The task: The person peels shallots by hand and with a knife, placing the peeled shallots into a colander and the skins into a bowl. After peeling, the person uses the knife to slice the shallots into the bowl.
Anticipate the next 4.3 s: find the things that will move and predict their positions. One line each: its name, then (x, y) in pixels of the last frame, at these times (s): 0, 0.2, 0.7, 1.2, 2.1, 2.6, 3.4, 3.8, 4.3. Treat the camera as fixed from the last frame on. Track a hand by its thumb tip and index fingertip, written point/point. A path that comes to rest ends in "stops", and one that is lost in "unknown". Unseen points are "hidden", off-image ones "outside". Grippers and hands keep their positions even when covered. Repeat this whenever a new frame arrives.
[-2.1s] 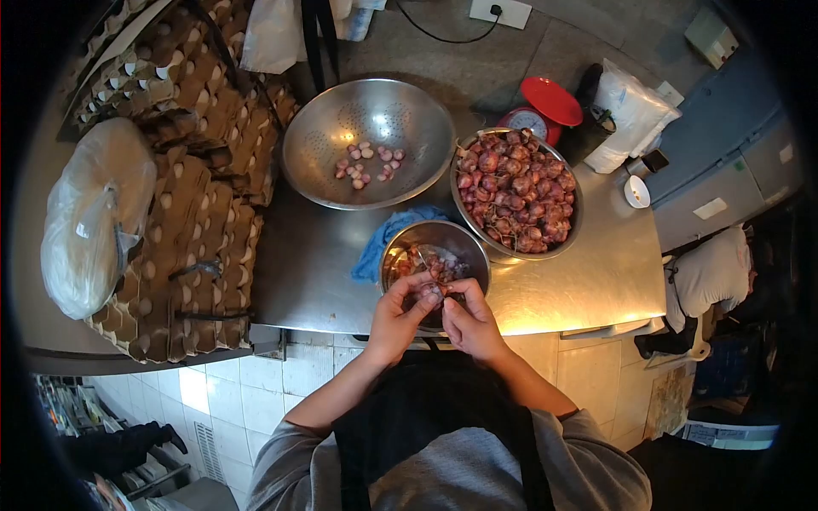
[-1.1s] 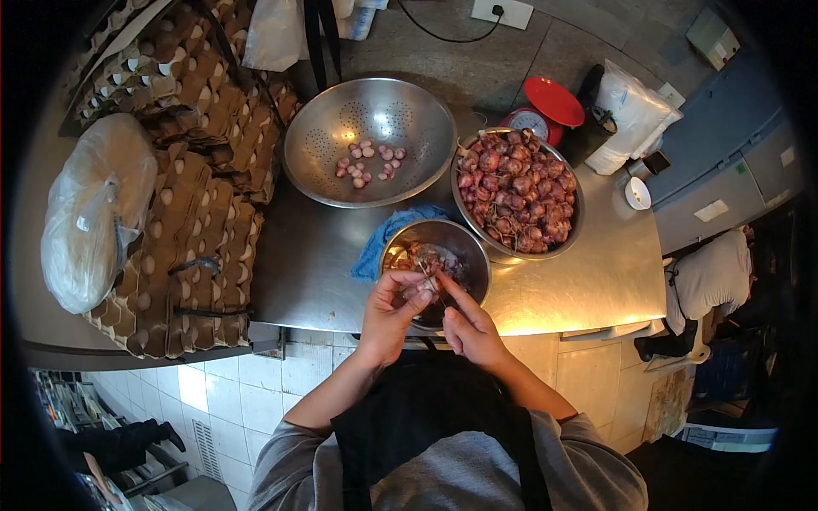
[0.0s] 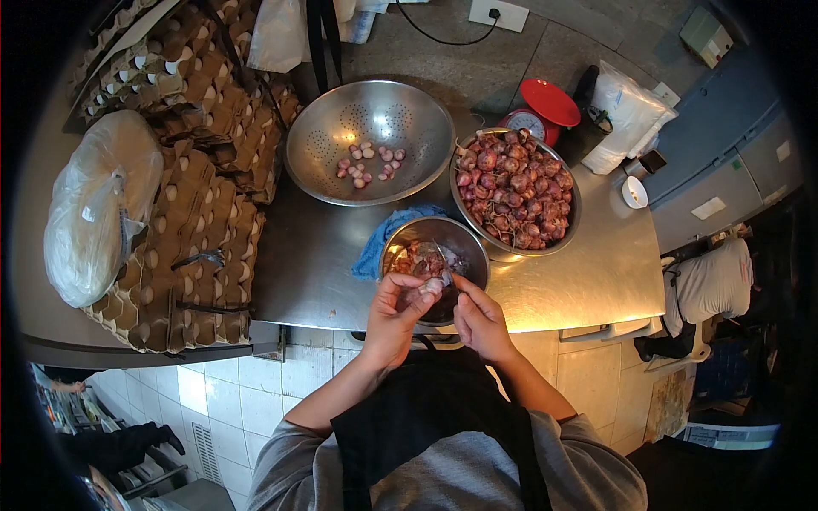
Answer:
small paring knife: (445, 264) (441, 269) (453, 260) (431, 287) (427, 282) (445, 256) (430, 284) (430, 284) (434, 270)
left hand: (428, 299)/(419, 283) (426, 287)/(424, 272) (430, 295)/(425, 277) (430, 295)/(423, 278) (429, 291)/(424, 265) (437, 298)/(425, 263) (437, 298)/(421, 266) stops
right hand: (461, 299)/(449, 277) (456, 301)/(446, 277) (466, 288)/(459, 263) (449, 313)/(444, 280) (448, 309)/(441, 278) (462, 288)/(457, 261) (450, 309)/(444, 276) stops

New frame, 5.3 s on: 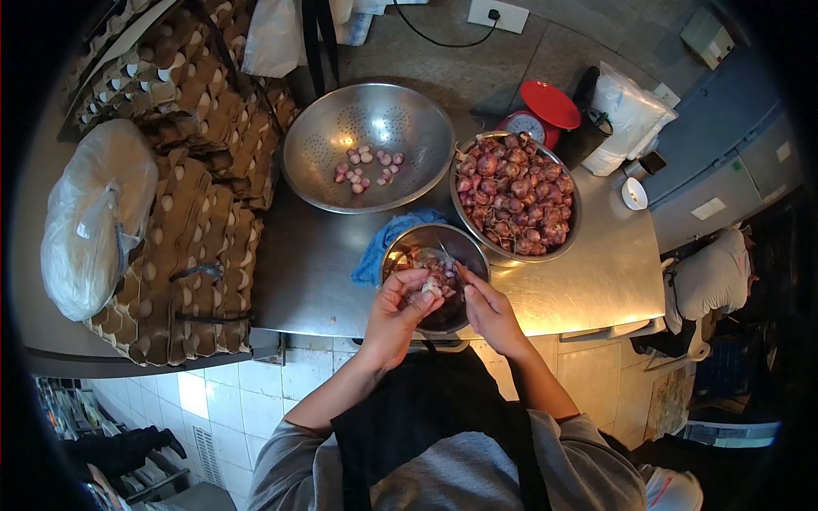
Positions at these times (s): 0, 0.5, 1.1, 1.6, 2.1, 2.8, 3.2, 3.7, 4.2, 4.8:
small paring knife: (447, 259) (436, 273) (442, 266) (446, 272) (437, 283) (429, 280) (428, 282) (428, 281) (431, 277) (465, 262)
small shallot: (431, 289) (431, 286) (431, 284) (435, 288) (430, 292) (415, 285) (413, 286) (418, 285) (419, 283) (413, 268)
left hand: (430, 295)/(426, 275) (431, 291)/(431, 268) (423, 281)/(434, 267) (426, 287)/(433, 274) (425, 286)/(432, 273) (429, 292)/(418, 257) (427, 294)/(412, 254) (427, 296)/(412, 256) (430, 291)/(419, 256) (413, 274)/(406, 250)
right hand: (465, 293)/(458, 277) (453, 304)/(450, 278) (458, 304)/(453, 273) (457, 298)/(455, 272) (451, 313)/(453, 278) (451, 312)/(448, 281) (450, 315)/(446, 284) (450, 313)/(448, 281) (451, 309)/(451, 274) (474, 294)/(468, 266)

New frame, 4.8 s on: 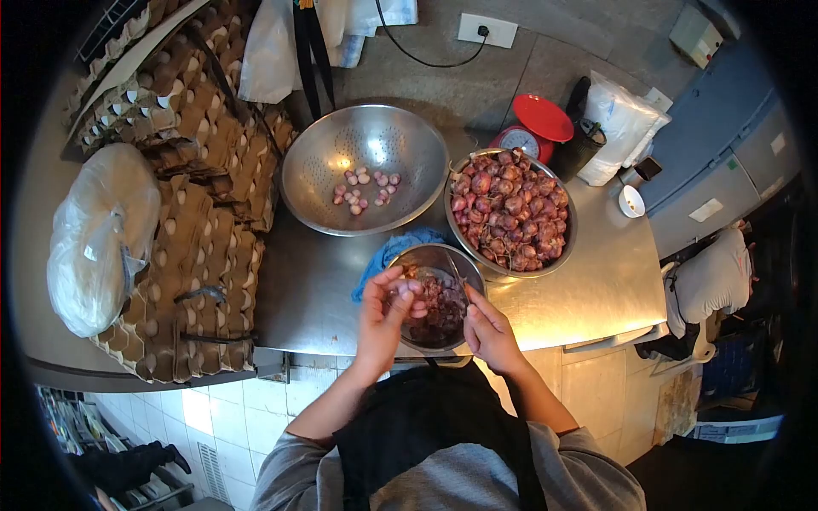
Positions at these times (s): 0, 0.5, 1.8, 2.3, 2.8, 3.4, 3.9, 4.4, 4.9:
small paring knife: (460, 281) (458, 284) (430, 317) (429, 303) (434, 301) (445, 295) (433, 301) (432, 301) (429, 294)
left hand: (409, 294)/(402, 271) (420, 218)/(422, 199) (412, 309)/(416, 296) (429, 323)/(429, 309) (429, 315)/(432, 302) (419, 307)/(429, 295) (427, 313)/(428, 302) (430, 319)/(429, 302) (431, 315)/(430, 295)
right hand: (469, 312)/(464, 285) (469, 316)/(458, 300) (450, 344)/(444, 312) (450, 333)/(440, 316) (455, 328)/(444, 313) (461, 329)/(454, 297) (453, 337)/(447, 307) (449, 328)/(442, 307) (446, 328)/(443, 311)

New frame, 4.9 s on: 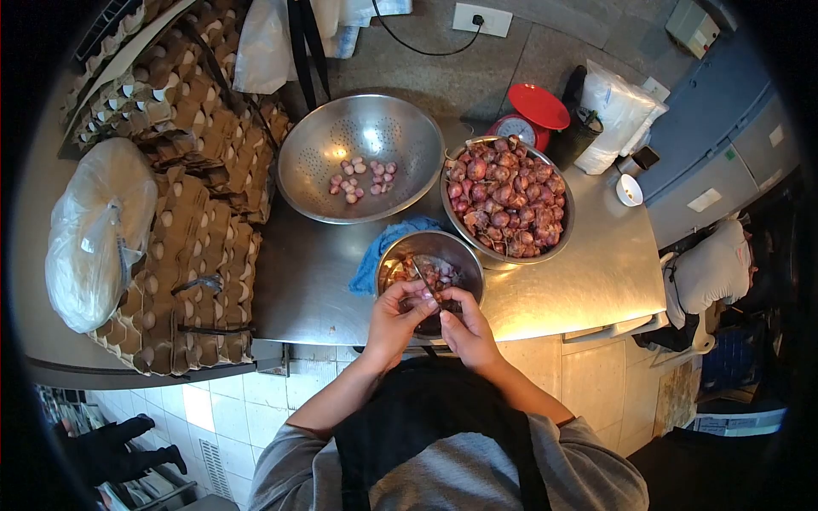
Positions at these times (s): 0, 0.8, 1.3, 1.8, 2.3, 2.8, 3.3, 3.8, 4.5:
small paring knife: (426, 280) (448, 278) (433, 278) (433, 280) (446, 266) (424, 283) (440, 274) stops
left hand: (429, 301)/(427, 281) (418, 289)/(419, 279) (428, 300)/(424, 287) (424, 300)/(420, 286) (421, 293)/(424, 279) (422, 294)/(419, 280) (424, 295)/(419, 283) (428, 302)/(424, 288) (416, 288)/(419, 276)
right hand: (443, 314)/(441, 297) (459, 308)/(447, 284) (448, 308)/(440, 282) (449, 310)/(439, 286) (460, 301)/(449, 281) (444, 315)/(438, 284) (455, 306)/(444, 280) (454, 306)/(443, 283) (452, 313)/(446, 279)

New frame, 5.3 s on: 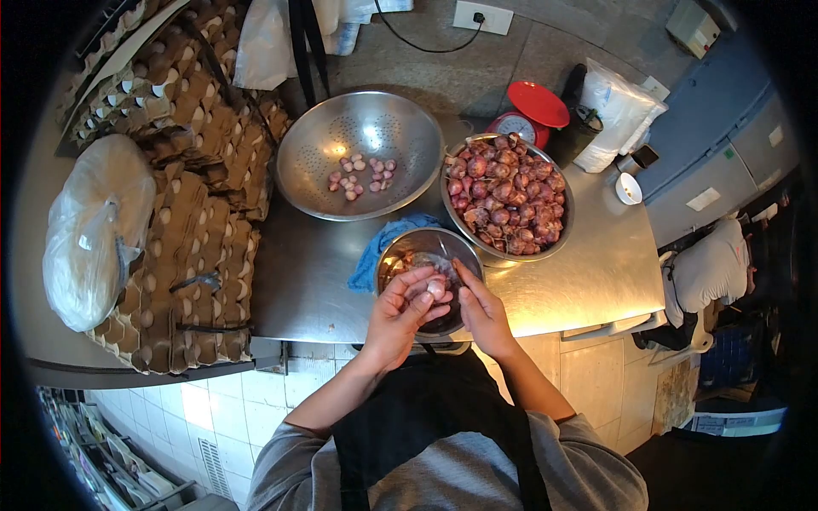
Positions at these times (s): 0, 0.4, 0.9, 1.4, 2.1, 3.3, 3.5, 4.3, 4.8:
small paring knife: (450, 262) (431, 296) (432, 298) (452, 273) (454, 270) (440, 290) (447, 285) (443, 299) (446, 272)
small shallot: (436, 287) (429, 291) (430, 293) (436, 293) (436, 291) (435, 303) stops
left hand: (429, 294)/(431, 271) (428, 298)/(431, 277) (425, 298)/(433, 279) (431, 299)/(427, 269) (431, 297)/(434, 275) (431, 302)/(435, 288) (432, 302)/(435, 287) (430, 301)/(433, 291) (431, 305)/(440, 294)
right hand: (461, 293)/(457, 268) (449, 322)/(446, 282) (452, 322)/(446, 284) (466, 305)/(463, 274) (468, 304)/(462, 277) (458, 319)/(453, 284) (462, 319)/(456, 285) (461, 324)/(455, 289) (465, 303)/(458, 277)

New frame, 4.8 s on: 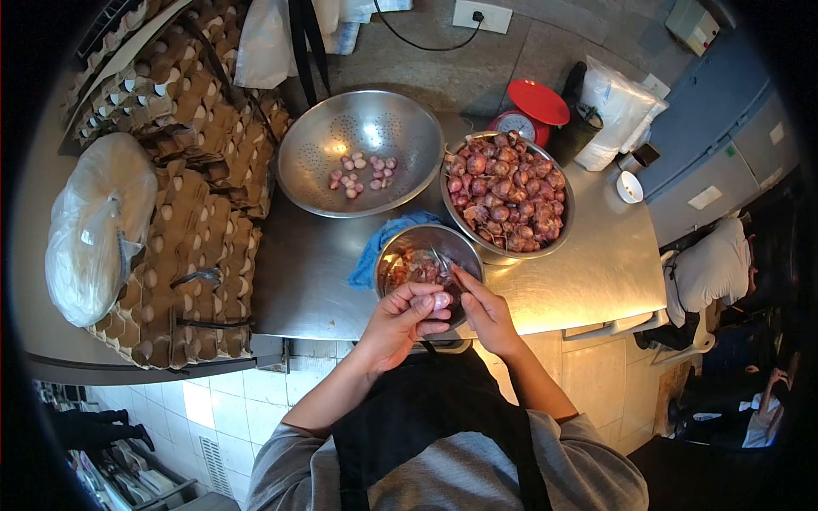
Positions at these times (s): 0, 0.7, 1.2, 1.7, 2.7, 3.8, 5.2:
small paring knife: (445, 268) (442, 272) (438, 278) (438, 277) (460, 272) (425, 288) (457, 263)
reddish shallot: hidden hidden hidden hidden (465, 195) (419, 291) (433, 297)
left hand: (429, 300)/(438, 290) (428, 302)/(430, 279) (432, 304)/(426, 278) (434, 304)/(426, 277) (463, 196)/(462, 186) (411, 281)/(419, 267) (424, 298)/(431, 279)
right hand: (464, 299)/(457, 273) (459, 302)/(452, 276) (457, 310)/(451, 279) (459, 312)/(447, 285) (471, 304)/(461, 283) (439, 318)/(433, 287) (465, 288)/(464, 269)

